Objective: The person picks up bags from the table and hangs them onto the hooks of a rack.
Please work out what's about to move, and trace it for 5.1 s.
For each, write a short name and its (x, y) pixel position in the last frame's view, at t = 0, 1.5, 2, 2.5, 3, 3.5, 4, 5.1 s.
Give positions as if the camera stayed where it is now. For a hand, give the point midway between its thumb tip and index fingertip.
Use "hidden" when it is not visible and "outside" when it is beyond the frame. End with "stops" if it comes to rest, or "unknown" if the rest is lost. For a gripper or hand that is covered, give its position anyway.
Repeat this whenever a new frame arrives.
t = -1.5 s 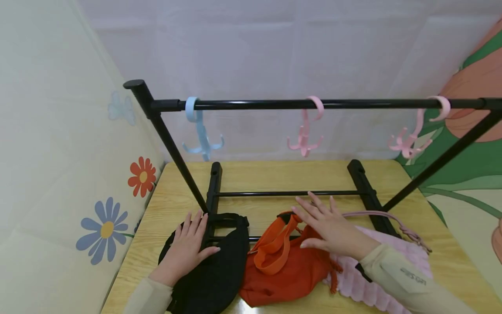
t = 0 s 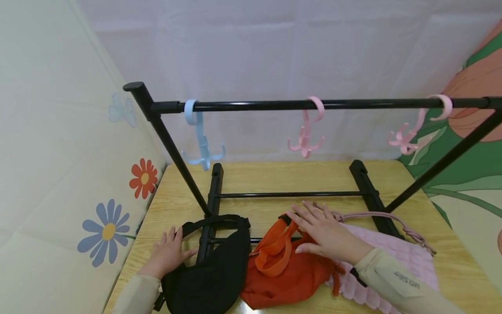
black waist bag: (209, 281) hidden (208, 284) (211, 286) (213, 287) (216, 285) (218, 283) (221, 280)

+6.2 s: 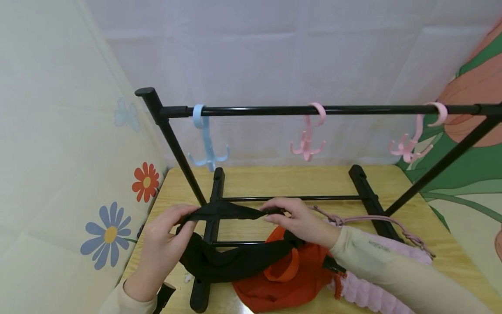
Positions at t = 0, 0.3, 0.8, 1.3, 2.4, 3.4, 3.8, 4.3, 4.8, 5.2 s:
black waist bag: (232, 263) (233, 256) (234, 253) (233, 246) (233, 244) (230, 243) (229, 242) (227, 239) (225, 238) (224, 235)
left hand: (199, 216) (199, 215) (201, 217) (202, 216) (197, 213) (194, 208) (193, 208) (192, 206) (189, 204) (188, 202)
right hand: (264, 216) (266, 208) (267, 196) (265, 185) (261, 173) (256, 169) (254, 165) (251, 160) (249, 157) (248, 154)

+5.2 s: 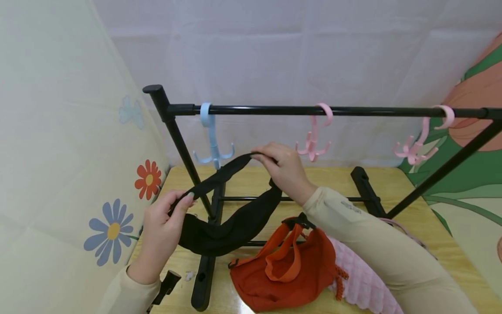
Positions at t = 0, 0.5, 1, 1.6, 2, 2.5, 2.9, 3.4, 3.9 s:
black waist bag: (228, 234) (226, 231) (224, 229) (223, 227) (222, 225) (221, 224) (220, 222) (219, 221) hidden
left hand: (193, 200) (190, 198) (185, 193) (183, 191) (183, 189) (181, 187) (179, 186) (177, 184) unknown
right hand: (253, 154) (250, 150) (247, 147) (243, 143) (241, 139) (239, 136) (239, 134) (235, 131) unknown

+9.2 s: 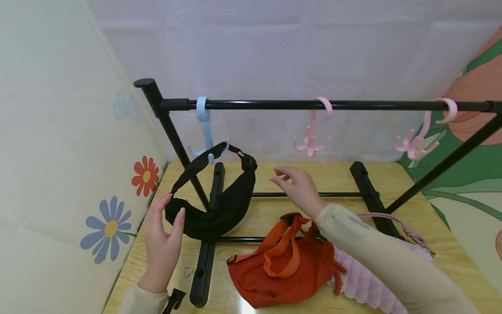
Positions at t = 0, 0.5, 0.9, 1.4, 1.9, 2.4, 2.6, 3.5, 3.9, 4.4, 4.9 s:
left hand: (177, 205) (185, 218) (194, 223) (200, 228) (210, 230) (218, 232) (220, 232) (225, 231) (226, 230) (230, 232) (232, 232)
right hand: (273, 174) (277, 179) (280, 181) (282, 183) (283, 186) (283, 190) (283, 191) (282, 200) (282, 206) (282, 212) (284, 214)

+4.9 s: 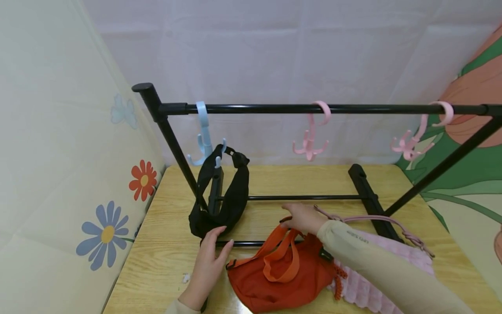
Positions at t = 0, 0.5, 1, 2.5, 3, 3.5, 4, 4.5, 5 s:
orange-red waist bag: (281, 278) (281, 278) (281, 278) (284, 278) (286, 278) (288, 272) (290, 264) (287, 261) (291, 258)
right hand: (283, 218) (284, 222) (287, 225) (288, 219) (287, 217) (292, 219) (302, 216) (311, 210) (325, 206)

